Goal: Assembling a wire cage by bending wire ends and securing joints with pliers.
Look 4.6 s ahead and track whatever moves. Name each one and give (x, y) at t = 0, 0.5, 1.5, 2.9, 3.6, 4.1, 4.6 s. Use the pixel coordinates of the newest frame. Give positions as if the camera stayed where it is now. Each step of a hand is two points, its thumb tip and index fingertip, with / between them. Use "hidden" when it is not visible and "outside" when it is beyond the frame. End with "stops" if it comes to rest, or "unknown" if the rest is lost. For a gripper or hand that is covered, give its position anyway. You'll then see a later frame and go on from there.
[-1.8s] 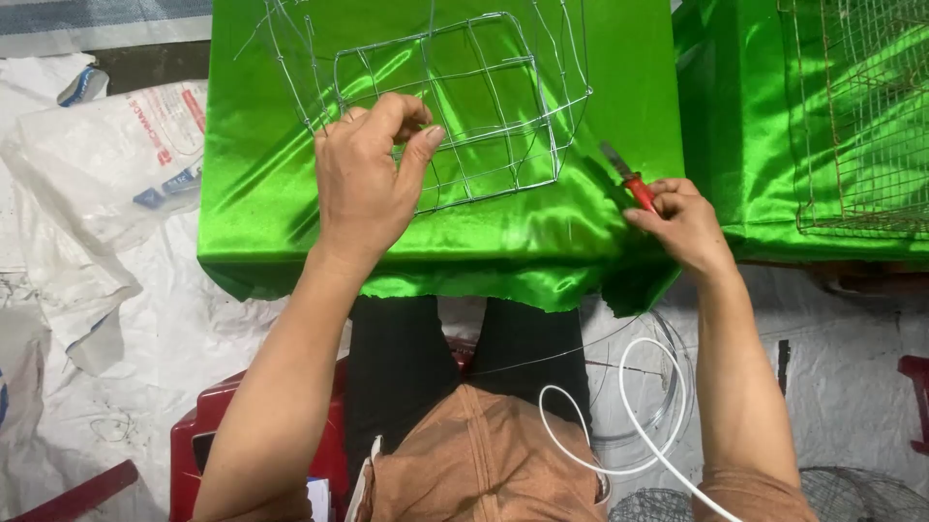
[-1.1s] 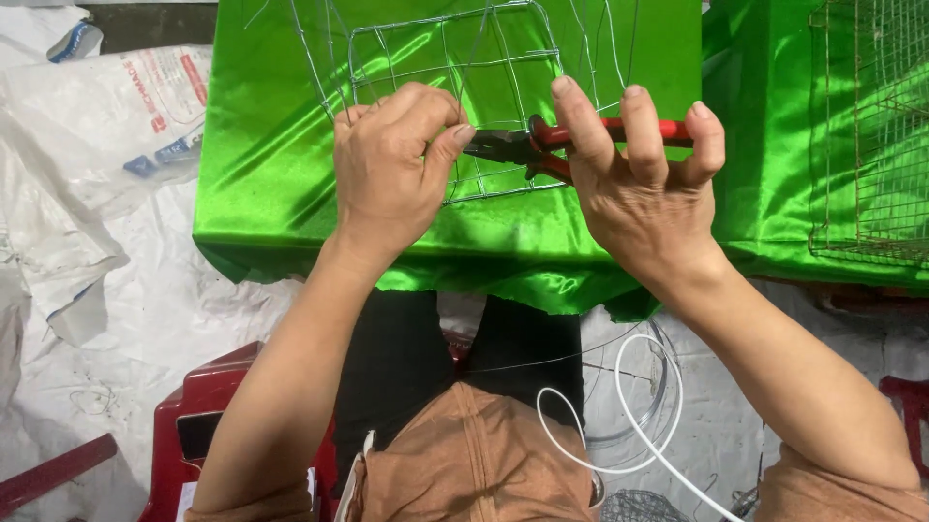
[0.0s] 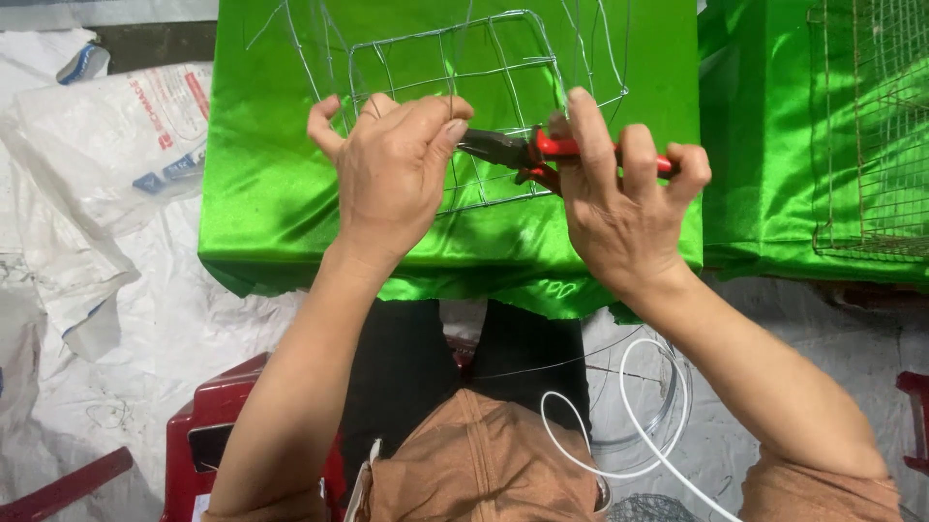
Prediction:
red-handled pliers: (544, 155) (637, 183) (633, 190) stops
unfinished silver wire cage frame: (459, 94) (462, 112) (440, 92) (449, 98) (461, 98) stops
left hand: (464, 119)/(465, 121) (427, 226)/(433, 201) (472, 166)/(487, 152) (484, 182)/(494, 162) (389, 173)/(384, 146) (431, 170)/(415, 127) (425, 162)/(411, 127)
right hand: (573, 133)/(581, 145) (608, 219)/(633, 207) (464, 125)/(457, 112) (484, 4)/(482, 0) (482, 158)/(477, 137) (468, 155)/(475, 157) (477, 144)/(476, 131)

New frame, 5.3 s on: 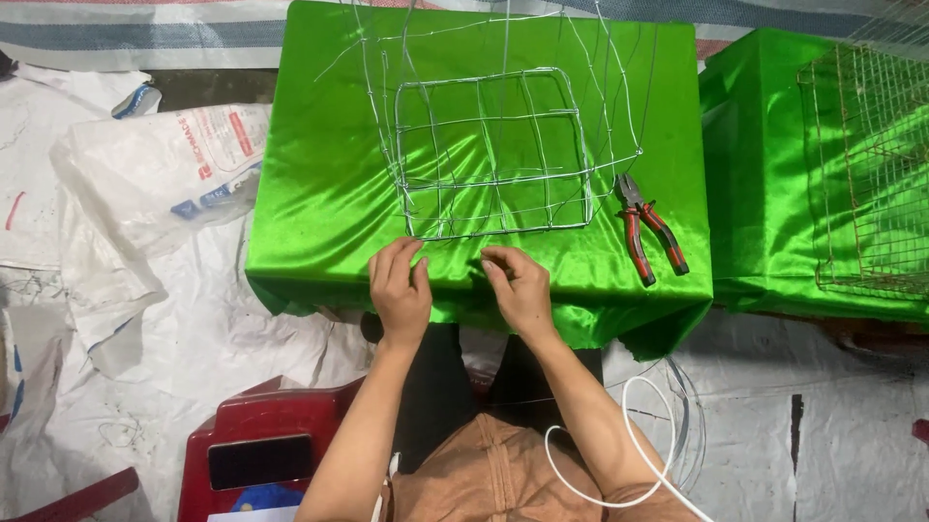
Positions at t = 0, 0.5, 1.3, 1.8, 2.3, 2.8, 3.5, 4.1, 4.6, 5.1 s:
left hand: (421, 254)/(421, 242) (445, 228)/(441, 228) (461, 220)/(434, 214) (450, 225)/(445, 223) (427, 231)/(413, 224) (416, 209)/(418, 210) (403, 207)/(410, 202) (402, 205)/(411, 201) (402, 205)/(412, 203) (395, 249)/(385, 230)
right hand: (487, 263)/(483, 250) (479, 241)/(482, 227) (481, 216)/(486, 222) (483, 224)/(489, 226) (486, 247)/(486, 232) (612, 228)/(621, 208) (589, 222)/(586, 218) (600, 203)/(598, 194) (595, 201)/(595, 193) (605, 237)/(633, 201)

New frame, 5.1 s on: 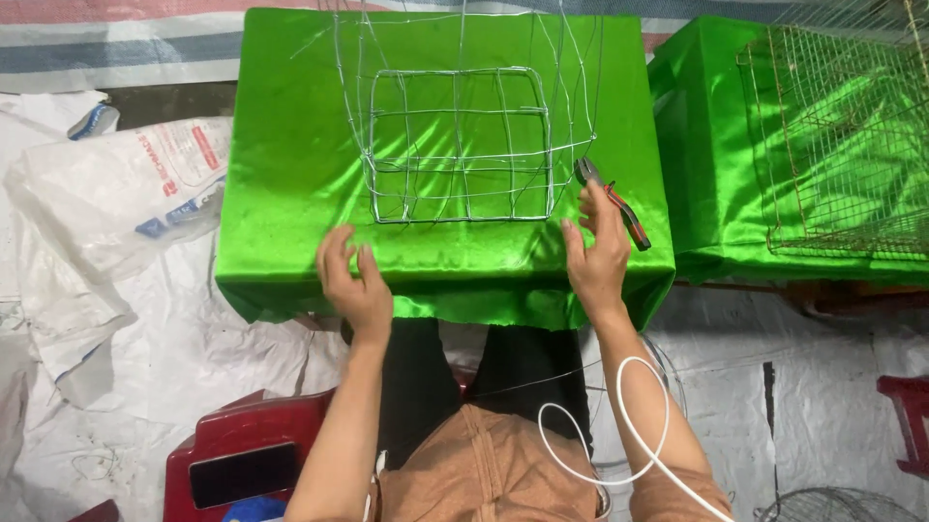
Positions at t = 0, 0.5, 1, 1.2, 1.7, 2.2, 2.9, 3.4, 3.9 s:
long thin strand of silver wire: (534, 381) (536, 383) (512, 361) (509, 371) (457, 344) (428, 312) (498, 190) (492, 168) (487, 174)
left hand: (365, 244)/(353, 226) (510, 381)/(507, 385) (446, 385)/(451, 397) (436, 415)/(450, 422) (385, 349)/(384, 351) (313, 290)/(338, 293) (490, 124)/(511, 123) (499, 81)/(496, 44) (484, 87)/(473, 41)
right hand: (568, 218)/(591, 182) (561, 378)/(569, 377) (573, 332)/(572, 335) (568, 332)/(570, 338) (543, 342)/(527, 340) (504, 335)/(492, 346) (522, 248)/(502, 255) (498, 241)/(483, 241) (492, 240)/(479, 239)

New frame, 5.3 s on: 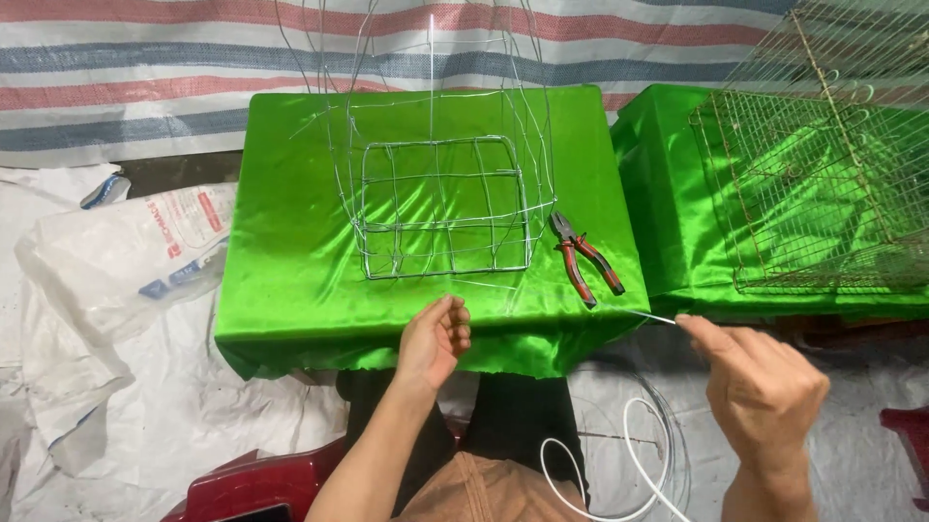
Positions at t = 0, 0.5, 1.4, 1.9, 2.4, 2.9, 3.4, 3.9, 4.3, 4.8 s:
red-handled pliers: (576, 252) (576, 252) (576, 252) (576, 252) (576, 252) (576, 252) (582, 249) (444, 390) (429, 389) (424, 385)
long thin strand of silver wire: (566, 297) (561, 231) (511, 152) (494, 113) (486, 191) (419, 348) (390, 331) (396, 343) (390, 351) (317, 428)
left hand: (451, 301)/(460, 304) (487, 280)/(495, 270) (461, 258)/(476, 251) (462, 252)/(478, 247) (383, 317)/(404, 312) (397, 357)/(404, 351) (378, 337)/(382, 338) (377, 355)/(388, 344) (376, 365)/(385, 352) (376, 380)/(386, 371)
right hand: (721, 327)/(680, 319) (743, 202)/(655, 219) (601, 64)/(578, 70) outside (637, 93)/(585, 121) (428, 353)/(429, 341) (581, 264)/(594, 265) (449, 436)/(427, 406) (437, 435)/(417, 411) (426, 424)/(422, 418)

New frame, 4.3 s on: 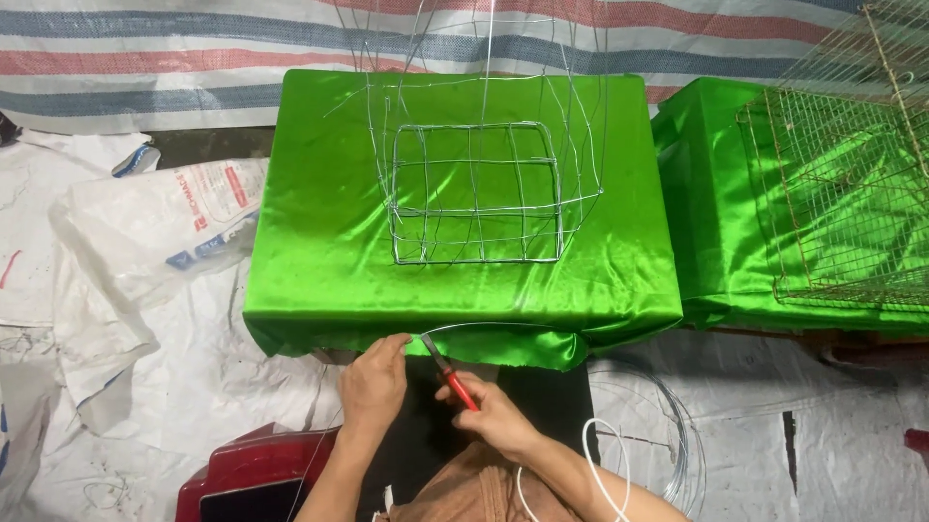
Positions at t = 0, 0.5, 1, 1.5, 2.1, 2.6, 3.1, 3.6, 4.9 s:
red-handled pliers: (451, 378) (446, 374) (455, 385) (462, 390) (612, 271) stops
long thin strand of silver wire: (412, 336) (337, 409) (363, 408) (462, 348) (396, 314) (443, 358) (520, 371) (450, 369) (462, 370)
left hand: (398, 350)/(407, 338) (397, 365)/(407, 356) (442, 349)/(444, 352) (447, 351)/(448, 355) (326, 323)/(327, 328) (327, 344)/(323, 344) (433, 373)/(425, 382) (461, 388)/(469, 351) (446, 390)/(456, 354)
right hand: (456, 424)/(437, 399) (444, 412)/(441, 406) (440, 405)/(456, 371) (445, 408)/(447, 391) (598, 295)/(626, 290) (567, 378)/(585, 391) (652, 385)/(663, 403) (658, 384)/(657, 394) (510, 379)/(516, 381)

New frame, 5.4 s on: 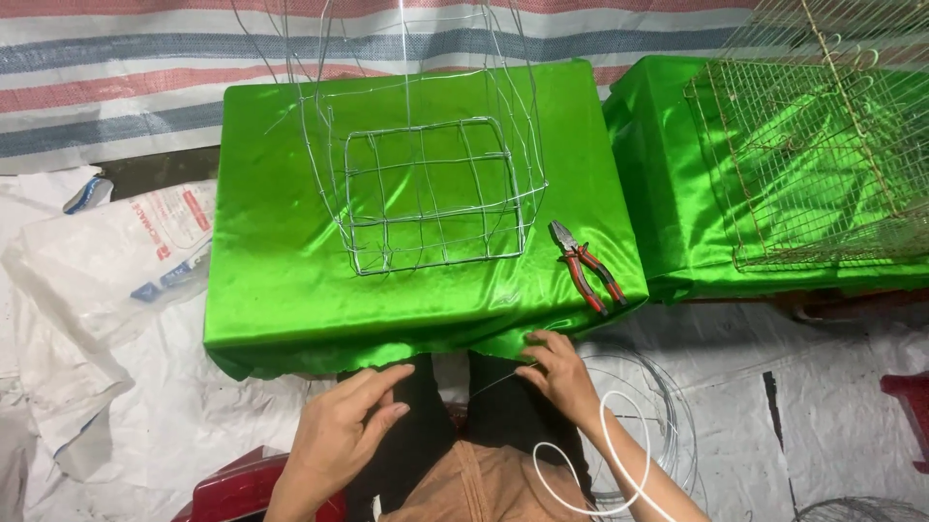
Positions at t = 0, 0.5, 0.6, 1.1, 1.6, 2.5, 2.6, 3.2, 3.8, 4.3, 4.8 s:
long thin strand of silver wire: (436, 399) (418, 399) (400, 420) (285, 431) (323, 337) (434, 264) (352, 255) (361, 301) (412, 239) (409, 219) (369, 174)
left hand: (403, 406)/(409, 369) (355, 413)/(380, 375) (337, 432)/(370, 408) (110, 382)/(184, 386) (66, 303)/(57, 295) (412, 252)/(433, 244) (402, 237)/(419, 231) (441, 241)/(454, 231) (449, 240)/(455, 237) (455, 251)/(454, 214) (425, 224)/(424, 190)
right hand: (517, 372)/(523, 353) (501, 377)/(499, 350) (421, 422)/(414, 358) (371, 421)/(364, 415) (437, 374)/(426, 381) (465, 277)/(452, 263) (477, 278)/(468, 263) (457, 261)/(456, 235) (441, 256)/(438, 252) (503, 306)/(511, 309) (476, 266)/(477, 270)

